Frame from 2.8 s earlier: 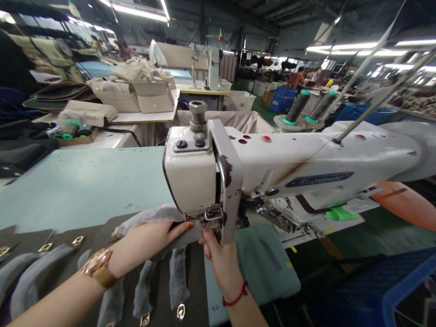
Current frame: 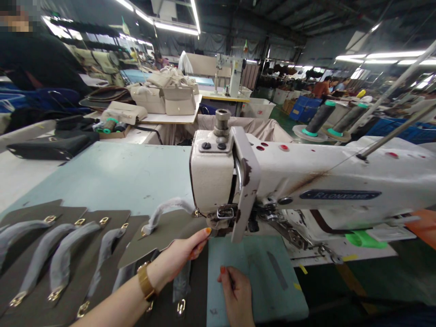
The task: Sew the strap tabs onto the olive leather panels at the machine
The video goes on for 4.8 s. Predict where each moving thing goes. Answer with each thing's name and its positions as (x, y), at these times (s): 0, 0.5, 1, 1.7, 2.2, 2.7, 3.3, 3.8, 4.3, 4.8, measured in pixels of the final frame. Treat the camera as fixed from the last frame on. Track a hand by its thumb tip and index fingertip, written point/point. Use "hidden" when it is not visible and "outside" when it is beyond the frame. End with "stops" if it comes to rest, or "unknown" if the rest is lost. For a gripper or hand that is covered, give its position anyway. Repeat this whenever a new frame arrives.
olive leather panel with wrapped handle and gold buckles: (167, 233) (168, 229) (166, 231) (167, 262) (169, 259) (172, 256) (192, 276) (202, 277) (201, 280) (199, 284)
left hand: (209, 227)/(198, 250) (208, 221)/(202, 240) (207, 223)/(200, 239) (210, 234)/(214, 253) unknown

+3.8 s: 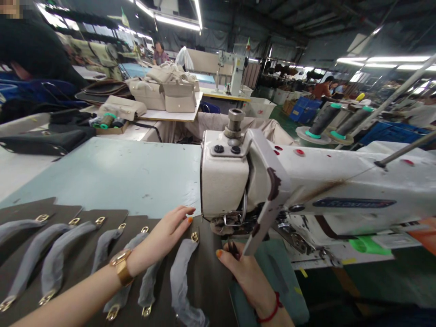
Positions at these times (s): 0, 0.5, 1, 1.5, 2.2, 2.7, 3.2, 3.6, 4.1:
left hand: (191, 221)/(197, 214) (203, 255)/(204, 227) (205, 254)/(207, 246) (209, 255)/(213, 246) (204, 255)/(210, 252) (206, 252)/(212, 251) (208, 247)/(213, 247) (208, 246)/(213, 245) (205, 240)/(211, 237)
right hand: (219, 251)/(226, 264) (220, 277)/(214, 282) (214, 276)/(210, 286) (216, 274)/(213, 289) (216, 276)/(210, 286) (215, 276)/(212, 292) (217, 274)/(211, 290) (217, 272)/(212, 289) (217, 267)/(210, 281)

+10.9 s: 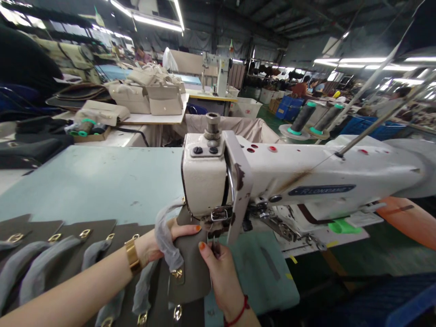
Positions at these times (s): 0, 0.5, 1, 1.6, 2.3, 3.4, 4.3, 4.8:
olive leather panel with wrapped handle and gold buckles: (189, 247) (189, 245) (191, 236) (190, 233) (199, 246) (198, 241) (190, 225) (187, 228)
left hand: (200, 229)/(208, 220) (200, 228)/(206, 220) (200, 223)/(207, 217) (199, 222)/(205, 214) (206, 232)/(198, 219) (207, 227)/(206, 220) unknown
right hand: (203, 244)/(199, 254) (203, 245)/(202, 259) (204, 239)/(200, 252) (204, 237)/(201, 249) (224, 237)/(223, 247) (224, 232)/(234, 246) (208, 240)/(211, 262) (208, 246)/(210, 270)

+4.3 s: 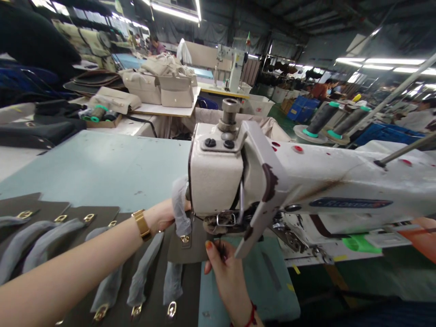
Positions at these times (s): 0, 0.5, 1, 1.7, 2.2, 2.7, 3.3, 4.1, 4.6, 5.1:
olive leather panel with wrapped handle and gold buckles: (192, 223) (189, 226) (191, 225) (190, 225) (191, 224) (190, 224) (190, 216) (189, 210) (182, 217) (179, 221)
right hand: (210, 241)/(211, 264) (209, 247)/(209, 272) (213, 249)/(211, 277) (222, 255)/(217, 272) (225, 266)/(222, 283) (226, 266)/(222, 283) (225, 266)/(221, 283) (225, 268)/(221, 285) (226, 269)/(221, 285) (222, 260)/(212, 271)

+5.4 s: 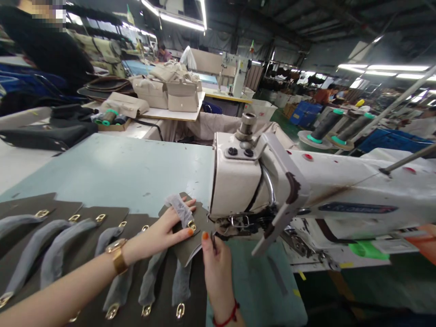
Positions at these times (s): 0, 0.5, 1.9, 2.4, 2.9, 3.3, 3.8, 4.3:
olive leather panel with wrapped handle and gold buckles: (184, 227) (171, 235) (179, 235) (178, 226) (177, 230) (173, 230) (169, 229) (169, 228)
left hand: (189, 233)/(197, 210) (195, 248)/(207, 221) (208, 223)/(221, 218) unknown
right hand: (206, 234)/(198, 247) (210, 238)/(202, 242) (218, 237)/(212, 254) (216, 230)/(206, 242) (219, 234)/(207, 245) (228, 282)/(224, 285) stops

